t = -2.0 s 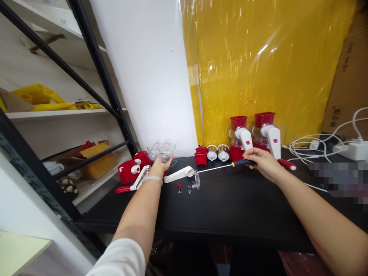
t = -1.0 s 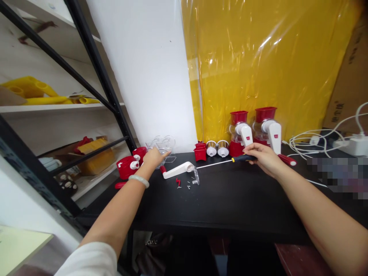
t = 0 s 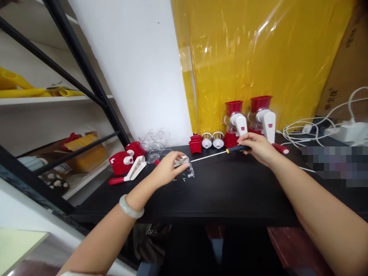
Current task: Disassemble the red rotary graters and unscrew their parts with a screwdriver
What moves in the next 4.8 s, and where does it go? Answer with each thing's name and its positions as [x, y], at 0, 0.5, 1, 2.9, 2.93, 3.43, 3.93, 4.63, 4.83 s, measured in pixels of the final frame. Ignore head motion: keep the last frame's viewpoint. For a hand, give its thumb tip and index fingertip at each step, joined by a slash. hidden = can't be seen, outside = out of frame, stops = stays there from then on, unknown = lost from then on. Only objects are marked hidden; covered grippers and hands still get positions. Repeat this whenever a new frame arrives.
small clear plastic cover: [190, 169] [192, 172] [185, 170] [152, 159] stops
left hand: [185, 162]/[182, 154] [188, 167]/[189, 164] [182, 166]/[182, 163] unknown

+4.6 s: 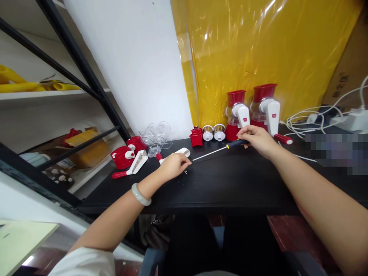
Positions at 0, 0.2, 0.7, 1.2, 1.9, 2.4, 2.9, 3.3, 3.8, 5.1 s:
long screwdriver with dark blue and yellow handle: [228, 146] [230, 144] [228, 145] [227, 131] [223, 135] [223, 135] [222, 135] [219, 138] stops
white crank handle with red grip: [181, 152] [181, 152] [176, 157] [168, 131] [167, 137] [164, 139] stops
left hand: [191, 164]/[190, 166] [188, 167]/[187, 164] [180, 155]/[178, 149] [174, 140]/[170, 139] [177, 144]/[172, 134] [177, 144]/[173, 135] [177, 145]/[172, 134] [176, 143]/[171, 135] stops
right hand: [237, 137]/[240, 136] [240, 135]/[241, 134] [238, 135]/[240, 135] [243, 126]/[242, 129] [239, 130]/[238, 133] [239, 131]/[238, 132] [238, 130]/[238, 126] [238, 131]/[234, 138] [243, 125]/[232, 134] [244, 123]/[233, 132]

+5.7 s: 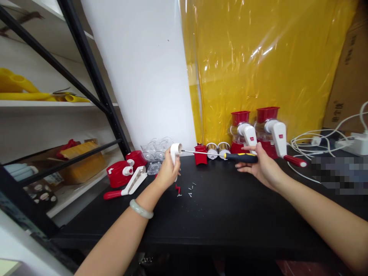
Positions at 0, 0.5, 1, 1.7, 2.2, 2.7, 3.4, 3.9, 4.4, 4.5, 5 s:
right hand: [253, 144]/[245, 150] [251, 148]/[250, 142] [248, 150]/[250, 143] [248, 148]/[244, 153] [245, 150]/[243, 155] [254, 148]/[250, 146] [252, 147]/[247, 154] [250, 147]/[249, 150] [248, 150]/[249, 145] [252, 146]/[248, 144] [253, 145]/[246, 149]

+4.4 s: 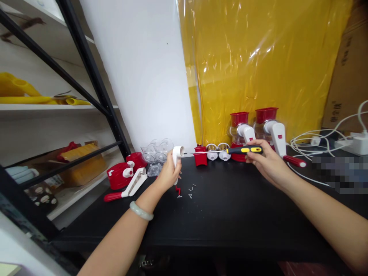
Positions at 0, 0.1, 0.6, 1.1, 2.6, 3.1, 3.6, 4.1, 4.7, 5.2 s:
long screwdriver with dark blue and yellow handle: [227, 151] [228, 151] [229, 154] [227, 155] [224, 157] [226, 154] [225, 158] [226, 157] [224, 162] [227, 164]
white crank handle with red grip: [177, 157] [176, 157] [177, 157] [176, 157] [172, 155] [173, 156] [174, 157] [175, 157] [174, 159] [179, 170]
left hand: [181, 161]/[177, 152] [181, 161]/[177, 152] [182, 161]/[177, 151] [180, 160]/[176, 151] [178, 158]/[173, 149] [178, 158]/[172, 149] [179, 160]/[174, 149] [180, 161]/[175, 149] [186, 165]/[178, 151] [185, 183]/[188, 167]
right hand: [248, 150]/[248, 146] [251, 147]/[247, 145] [252, 146]/[246, 149] [252, 146]/[242, 150] [237, 165]/[235, 155] [238, 162]/[236, 154] [238, 164]/[236, 157] [239, 164]/[237, 155] [238, 168]/[235, 160] [243, 169]/[239, 161]

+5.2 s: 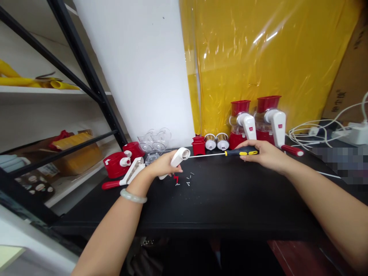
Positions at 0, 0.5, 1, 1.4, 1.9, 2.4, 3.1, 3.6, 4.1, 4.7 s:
long screwdriver with dark blue and yellow handle: [225, 153] [226, 147] [223, 146] [220, 149] [219, 149] [218, 150] [221, 148] [223, 152] [225, 142] [223, 142]
white crank handle with red grip: [177, 159] [170, 148] [169, 146] [170, 146] [169, 146] [166, 144] stops
left hand: [183, 171]/[185, 156] [178, 148]/[175, 141] [177, 146]/[173, 139] [178, 147]/[174, 140] [177, 147]/[173, 140] [175, 145]/[170, 139] [174, 146]/[164, 134] [174, 147]/[165, 135] [174, 147]/[167, 138] [175, 148]/[170, 141]
right hand: [241, 157]/[237, 150] [240, 153]/[237, 146] [237, 154]/[235, 146] [235, 155]/[233, 149] [235, 155]/[232, 148] [235, 154]/[231, 151] [234, 156]/[234, 147] [248, 135]/[238, 152] [248, 141]/[250, 133] [247, 144]/[248, 136]

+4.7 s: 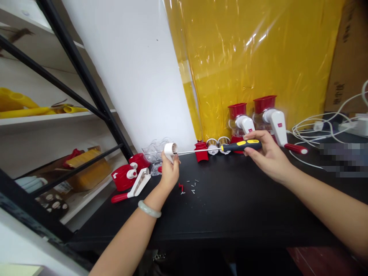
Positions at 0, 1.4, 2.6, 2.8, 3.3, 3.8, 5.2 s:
right hand: [245, 148]/[245, 139] [249, 154]/[248, 141] [240, 157]/[246, 137] [250, 145]/[242, 145] [250, 145]/[240, 142] [247, 148]/[239, 140] [244, 150]/[243, 142]

